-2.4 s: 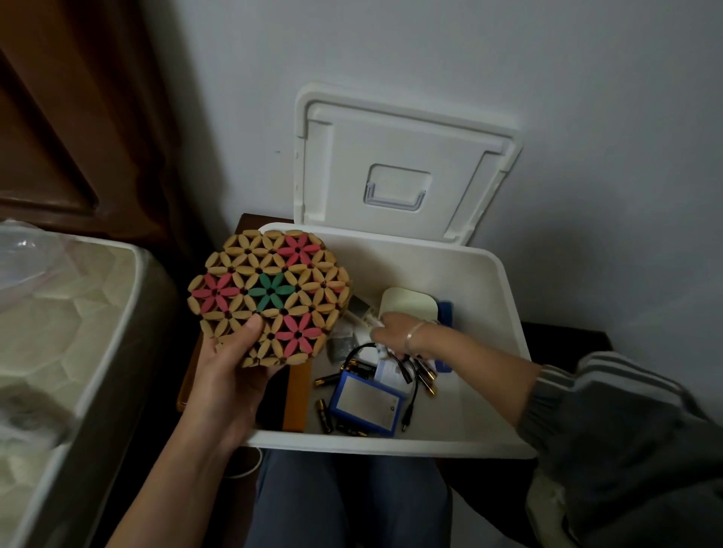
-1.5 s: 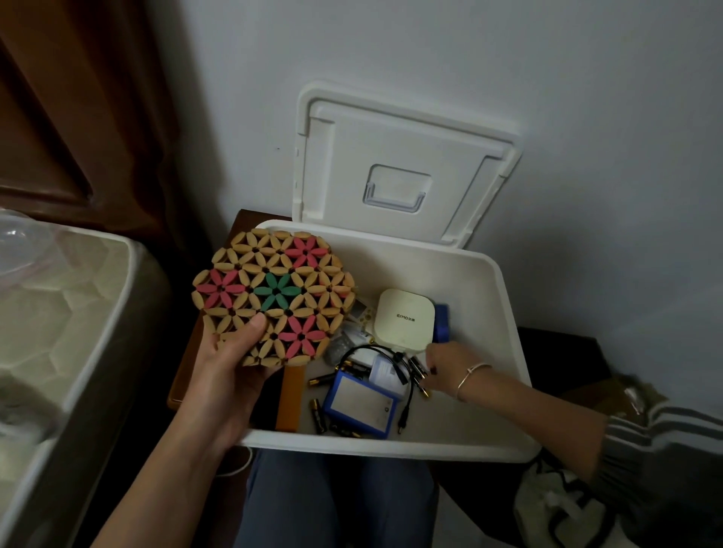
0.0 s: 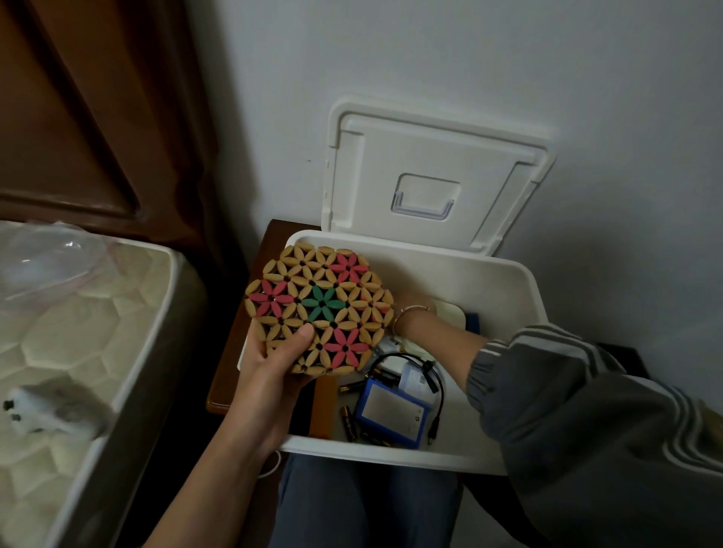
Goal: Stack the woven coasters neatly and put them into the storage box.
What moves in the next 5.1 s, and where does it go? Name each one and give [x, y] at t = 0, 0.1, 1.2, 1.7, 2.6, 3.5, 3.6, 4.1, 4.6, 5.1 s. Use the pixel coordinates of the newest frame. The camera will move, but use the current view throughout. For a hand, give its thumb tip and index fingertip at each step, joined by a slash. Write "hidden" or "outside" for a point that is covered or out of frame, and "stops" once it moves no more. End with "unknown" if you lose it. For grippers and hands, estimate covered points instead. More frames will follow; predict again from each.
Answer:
stack of woven flower coasters: [320, 308] [320, 307] [316, 307] [318, 308] [318, 308] [335, 317] stops
blue battery pack with black cable: [392, 412] [392, 412] [419, 378] [445, 324] [441, 333] [430, 334] [428, 335] [422, 328] [424, 331] [424, 343]
left hand: [311, 335]/[289, 293] [312, 335]/[290, 294] [308, 333]/[288, 293] [310, 334]/[288, 292] [309, 334]/[290, 292] [326, 339]/[311, 299] stops
right hand: [393, 317]/[395, 319] [403, 316]/[403, 314] [430, 416]/[431, 364] [455, 353]/[453, 310] [460, 342]/[442, 301] [432, 364]/[437, 305] [432, 360]/[433, 304] [433, 348]/[424, 304] [441, 355]/[431, 304] [438, 360]/[431, 315]

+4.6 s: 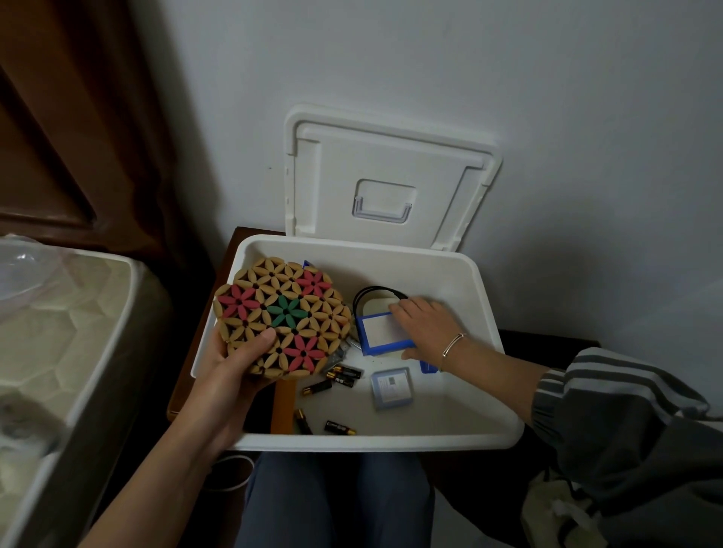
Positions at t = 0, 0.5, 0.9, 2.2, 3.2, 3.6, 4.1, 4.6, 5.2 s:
stack of woven flower coasters: [282, 316] [282, 315] [278, 314] [280, 315] [295, 331] [262, 314] [231, 320] [328, 343] [418, 402]
blue battery pack with black cable: [385, 331] [385, 342] [365, 317] [368, 316] stops
cream rounded square case: [377, 345] [377, 345] [377, 345] [377, 345] [384, 353] [381, 348] [378, 351] [395, 345] [395, 345]
left hand: [272, 338]/[258, 302] [272, 338]/[257, 301] [269, 337]/[258, 301] [270, 337]/[259, 301] [286, 343]/[271, 308] [255, 339]/[237, 298] [224, 349]/[203, 303] [322, 352]/[314, 327] [413, 397]/[405, 398]
right hand: [401, 353]/[391, 304] [398, 358]/[391, 315] [376, 334]/[378, 303] [390, 352]/[376, 313] [392, 383]/[366, 353] [386, 371]/[373, 339] [374, 383]/[407, 321] [418, 365]/[417, 327] [476, 322]/[483, 306]

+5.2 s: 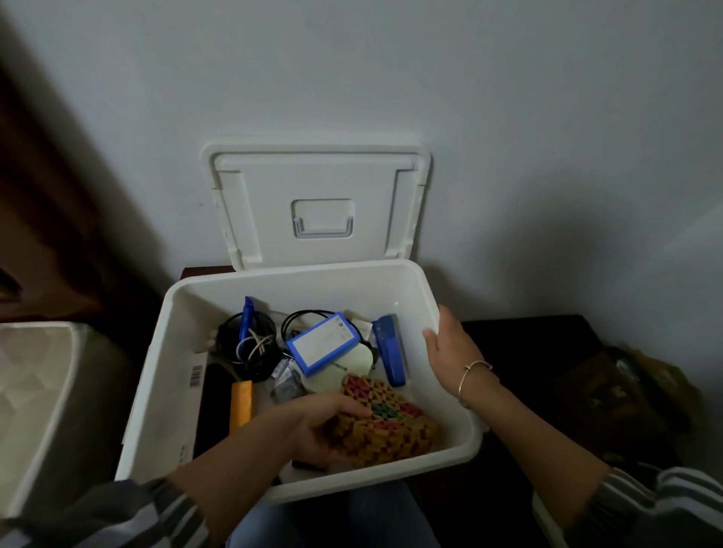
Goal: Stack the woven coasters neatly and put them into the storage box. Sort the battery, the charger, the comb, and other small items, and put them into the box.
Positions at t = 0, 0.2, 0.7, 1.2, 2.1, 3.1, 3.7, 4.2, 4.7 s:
blue battery pack with black cable: [323, 343] [323, 343] [323, 343] [323, 343] [328, 338] [370, 337] stops
cream rounded square case: [342, 367] [342, 367] [342, 367] [342, 367] [342, 367] [329, 358] [257, 329] [116, 355] [93, 353]
bunch of black and gold batteries: [306, 409] [306, 409] [306, 409] [306, 409] [306, 409] [306, 409] [306, 409] [306, 409] [287, 426]
left hand: [372, 420]/[369, 420] [381, 421]/[375, 416] [370, 416]/[349, 404] [300, 395]/[295, 383] [319, 344]/[311, 353] [330, 354]/[313, 363] [254, 318]/[229, 317] [127, 366]/[109, 371] [118, 370]/[102, 376]
right hand: [427, 327]/[434, 308] [428, 327]/[434, 313] [428, 328]/[434, 315] [429, 329]/[436, 316] [429, 328]/[436, 319] [430, 328]/[437, 320] [427, 327]/[438, 311] [316, 440]/[315, 425] [278, 435]/[283, 436]

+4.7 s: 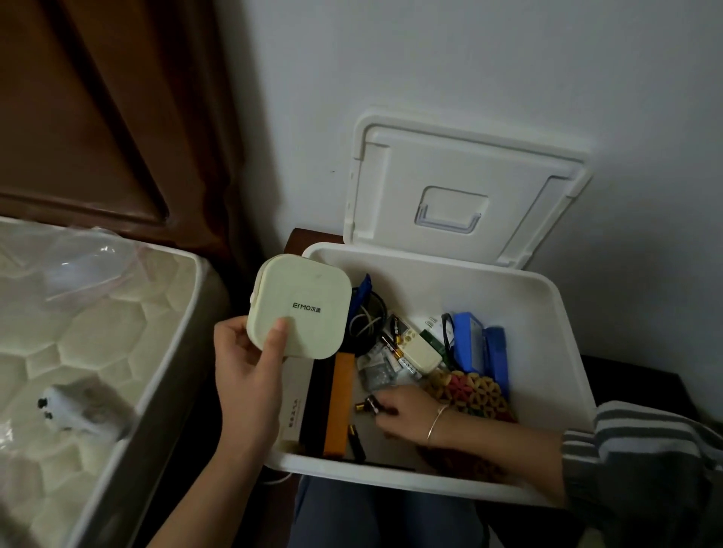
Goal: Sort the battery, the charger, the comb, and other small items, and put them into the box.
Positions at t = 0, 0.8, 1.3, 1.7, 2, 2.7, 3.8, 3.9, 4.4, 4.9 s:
black comb: hidden hidden [390, 442] [472, 321] [453, 311] [461, 310] stops
bunch of black and gold batteries: [373, 406] [388, 399] [388, 399] [388, 399] [388, 399] [365, 414] [426, 370] [430, 364] [430, 369] [393, 386]
right hand: [374, 414]/[377, 416] [375, 459]/[381, 455] [407, 434]/[421, 438] [495, 318]/[503, 329] [493, 320]/[488, 320] [357, 434]/[363, 397] [417, 329]/[414, 361] [419, 324]/[411, 357] [416, 344]/[410, 352] [389, 395]/[399, 374]

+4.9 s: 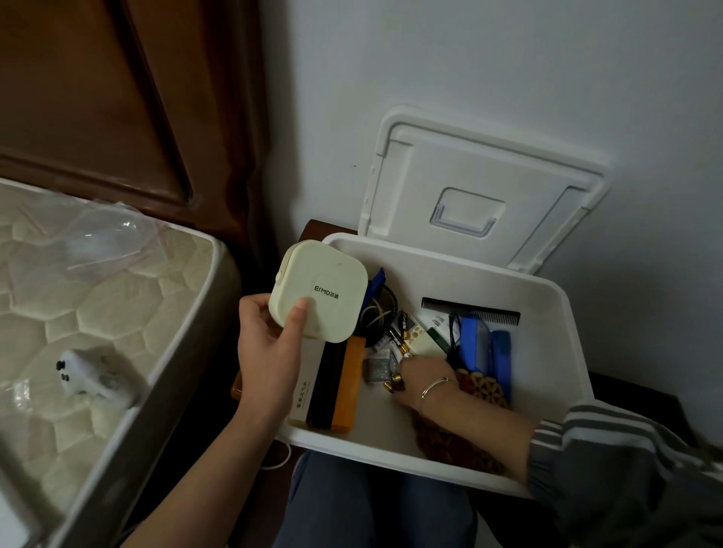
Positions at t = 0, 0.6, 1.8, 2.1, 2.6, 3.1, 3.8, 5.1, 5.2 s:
cream rounded square case: [319, 290] [317, 289] [314, 289] [312, 290] [312, 289] [318, 292] [402, 396] [399, 414] [397, 415]
bunch of black and gold batteries: [398, 380] [405, 357] [381, 364] [392, 371] [391, 364] [472, 327] [532, 339] [540, 336] [540, 335]
small clear plastic box: [377, 369] [377, 369] [373, 368] [376, 378] [375, 379] [446, 338] [486, 341] [485, 332] [485, 332]
left hand: [303, 300]/[286, 299] [301, 300]/[285, 298] [300, 299]/[283, 299] [300, 300]/[284, 299] [302, 301]/[284, 298] [304, 299]/[285, 298] [379, 375]/[362, 363] [387, 405]/[361, 388] [381, 403]/[362, 378]
right hand: [393, 388]/[404, 369] [385, 376]/[403, 378] [376, 370]/[385, 368] [383, 377]/[394, 372] [377, 385]/[388, 381] [453, 348]/[460, 352] [492, 349]/[497, 349] [486, 339]/[493, 336] [487, 338]/[494, 336]

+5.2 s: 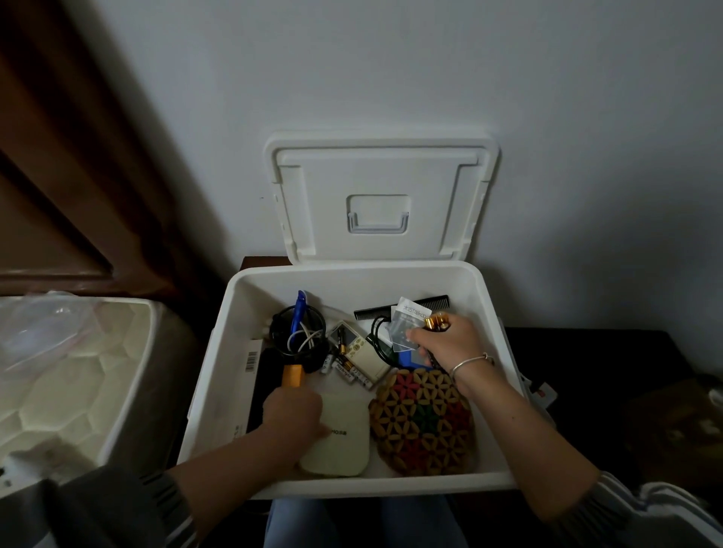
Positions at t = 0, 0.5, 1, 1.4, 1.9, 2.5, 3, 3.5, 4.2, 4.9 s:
bunch of black and gold batteries: [435, 323] [438, 323] [435, 301] [451, 301] [454, 302] [459, 300] [461, 299] [458, 300] [388, 385] [399, 415]
white batteries: [346, 371] [346, 371] [346, 371] [346, 371] [332, 362] hidden hidden hidden [355, 327] [399, 376]
small clear plastic box: [407, 329] [408, 327] [418, 313] [429, 330] stops
left hand: [329, 425]/[309, 404] [329, 454]/[352, 385] [318, 433]/[327, 394] [347, 389]/[341, 381] [377, 360]/[335, 359] [357, 371]/[326, 362] [354, 377]/[333, 369] [342, 368]/[336, 368] [358, 328]/[366, 343] [388, 380]/[385, 381]
right hand: [410, 335]/[414, 331] [411, 331]/[413, 328] [423, 311]/[431, 320] [436, 298]/[443, 303] [429, 295]/[437, 299] [435, 290]/[443, 298] [433, 290]/[438, 299] [430, 292]/[436, 304] [379, 335]/[360, 358] [405, 349]/[379, 368]

